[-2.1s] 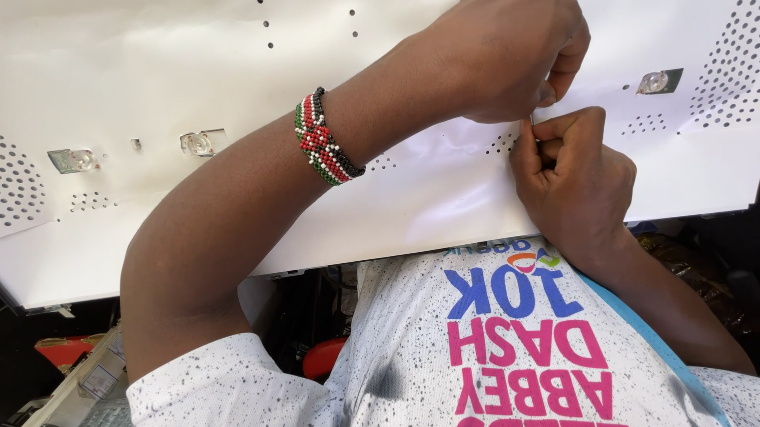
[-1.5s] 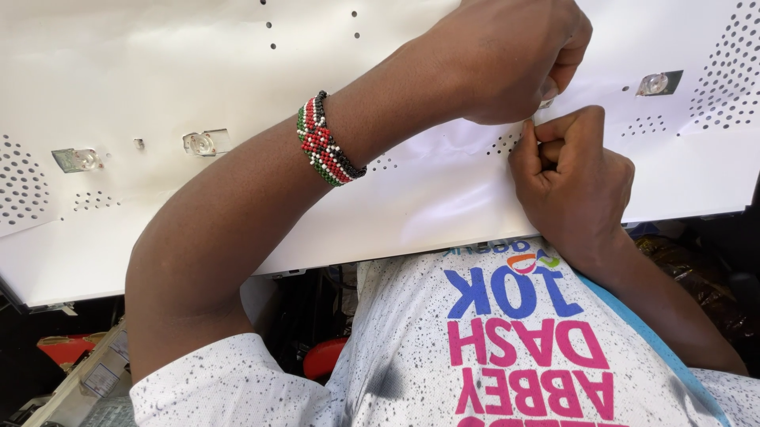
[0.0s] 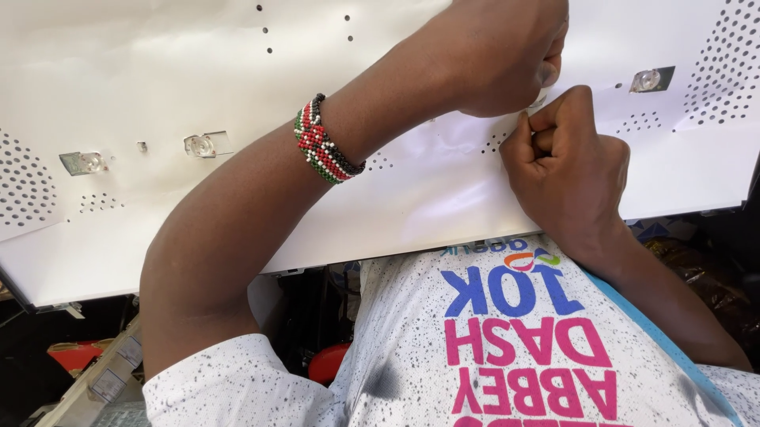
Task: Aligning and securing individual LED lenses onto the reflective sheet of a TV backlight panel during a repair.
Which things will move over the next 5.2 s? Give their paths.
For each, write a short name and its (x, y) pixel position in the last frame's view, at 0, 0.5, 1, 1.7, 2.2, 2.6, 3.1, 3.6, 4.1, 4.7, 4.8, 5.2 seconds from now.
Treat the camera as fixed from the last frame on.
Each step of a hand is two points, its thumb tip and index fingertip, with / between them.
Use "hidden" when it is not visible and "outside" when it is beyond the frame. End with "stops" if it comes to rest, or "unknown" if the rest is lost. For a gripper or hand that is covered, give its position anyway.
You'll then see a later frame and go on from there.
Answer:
thin metal blade: hidden (608, 104) (568, 75) (546, 79) hidden hidden hidden hidden hidden hidden hidden hidden
small white scrap of reflective sheet: hidden hidden hidden (551, 94) (567, 72) (605, 69) outside outside hidden hidden hidden hidden
left hand: (540, 58)/(522, 75) (548, 108)/(547, 66) (522, 88)/(533, 79) (525, 94)/(526, 93) (530, 76)/(531, 66) (560, 64)/(551, 66) outside (601, 32)/(607, 24) (507, 163)/(533, 111) (509, 165)/(540, 109) (506, 168)/(538, 110) (511, 167)/(531, 111)
right hand: (526, 121)/(546, 127) (610, 122)/(633, 117) (589, 80)/(583, 71) (561, 64)/(541, 82) outside/(750, 87) unknown

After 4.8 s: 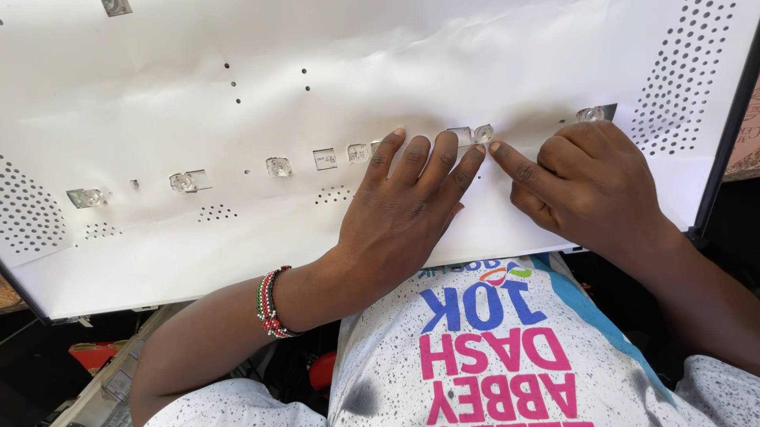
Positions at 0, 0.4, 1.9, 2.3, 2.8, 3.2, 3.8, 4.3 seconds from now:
left hand: (458, 195)/(477, 145) (461, 195)/(472, 146) (445, 185)/(471, 145) (466, 151)/(453, 144) (470, 107)/(462, 108) (457, 111)/(461, 112) (447, 111)/(454, 103) (479, 110)/(472, 118)
right hand: (524, 157)/(490, 145) (531, 147)/(494, 135) (507, 167)/(484, 147) (505, 167)/(481, 146) (508, 167)/(484, 146) (508, 165)/(483, 145) (510, 162)/(487, 144) (529, 147)/(506, 125)

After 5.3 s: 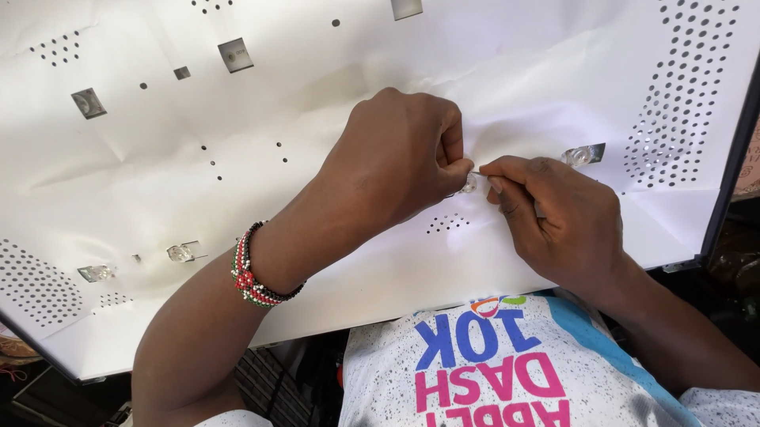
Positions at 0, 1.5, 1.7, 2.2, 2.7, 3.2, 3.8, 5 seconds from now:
thin metal blade: (477, 173) (480, 179) (481, 181) (480, 184) (482, 180) (485, 173) (485, 176) (497, 160)
right hand: (498, 180)/(487, 168) (497, 187)/(492, 176) (498, 187)/(492, 179) (497, 196)/(492, 183) (499, 188)/(494, 177) (503, 177)/(491, 168) (504, 167)/(486, 165) (489, 187)/(482, 171)

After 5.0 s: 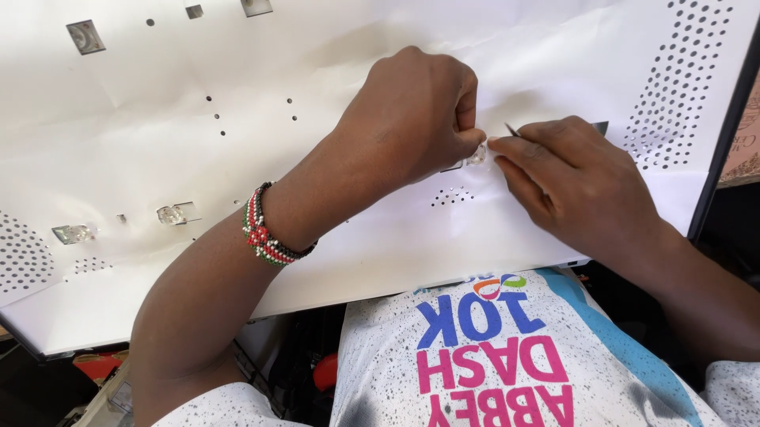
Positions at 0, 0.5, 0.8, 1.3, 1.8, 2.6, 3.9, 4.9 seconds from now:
thin metal blade: (512, 130) (523, 126) (521, 113) (514, 107) (502, 134) (489, 118) (457, 156) (480, 121)
left hand: (464, 137)/(452, 139) (484, 132)/(456, 133) (468, 124)/(451, 124) (459, 184)/(485, 112) (439, 244)/(450, 170) (483, 232)/(466, 173) (485, 245)/(443, 176) (491, 270)/(469, 211)
right hand: (502, 158)/(498, 141) (493, 154)/(511, 142) (494, 135)/(513, 139) (498, 149)/(496, 112) (499, 159)/(487, 138) (484, 160)/(486, 144) (464, 168)/(479, 148) (490, 160)/(486, 149)

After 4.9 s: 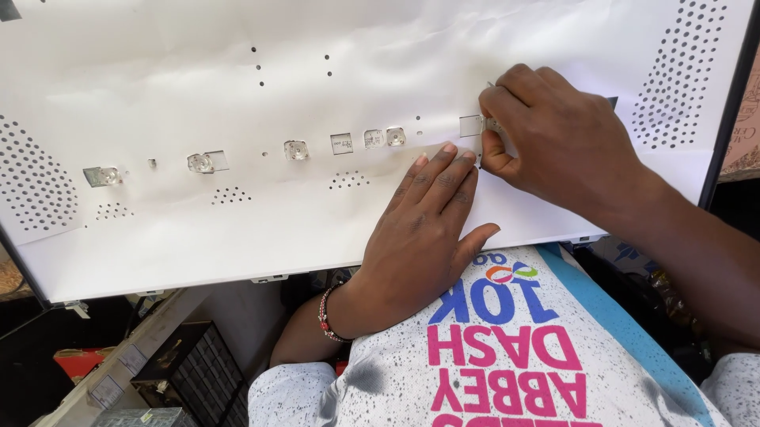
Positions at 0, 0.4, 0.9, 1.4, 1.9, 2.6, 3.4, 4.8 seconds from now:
thin metal blade: (490, 84) (493, 83) (478, 67) hidden hidden (510, 136) (599, 252) hidden
left hand: (497, 225)/(477, 167) (490, 228)/(474, 168) (483, 227)/(471, 171) (481, 226)/(468, 173) (480, 225)/(469, 171) (472, 228)/(470, 195) (469, 232)/(462, 176) (555, 132)/(609, 65)
right hand: (498, 123)/(495, 110) (490, 130)/(493, 113) (490, 104)/(491, 95) (537, 93)/(509, 107) (534, 89)/(508, 111) (495, 157)/(496, 148) (580, 299)/(592, 276) (615, 129)/(647, 85)

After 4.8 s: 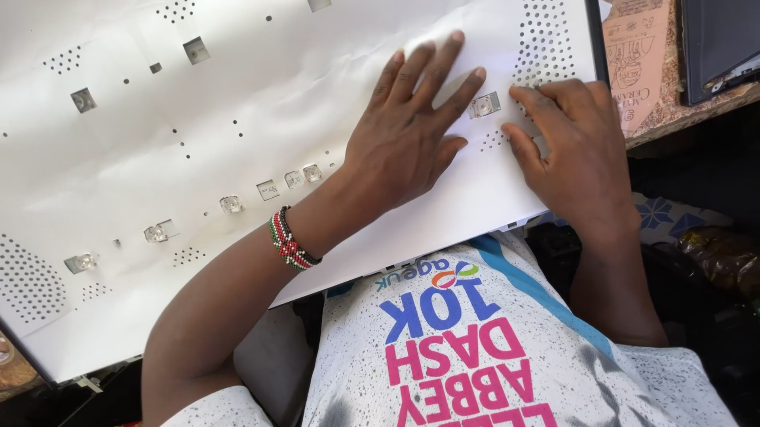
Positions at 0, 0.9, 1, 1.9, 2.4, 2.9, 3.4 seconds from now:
left hand: (461, 138)/(480, 74) (482, 122)/(492, 42) (481, 124)/(491, 43) (470, 133)/(496, 83) (476, 122)/(458, 102) (468, 121)/(451, 121) (483, 91)/(454, 93)
right hand: (508, 124)/(519, 81) (532, 79)/(583, 19) (508, 91)/outside (508, 97)/outside (511, 97)/outside (497, 112)/(602, 4) (521, 89)/outside

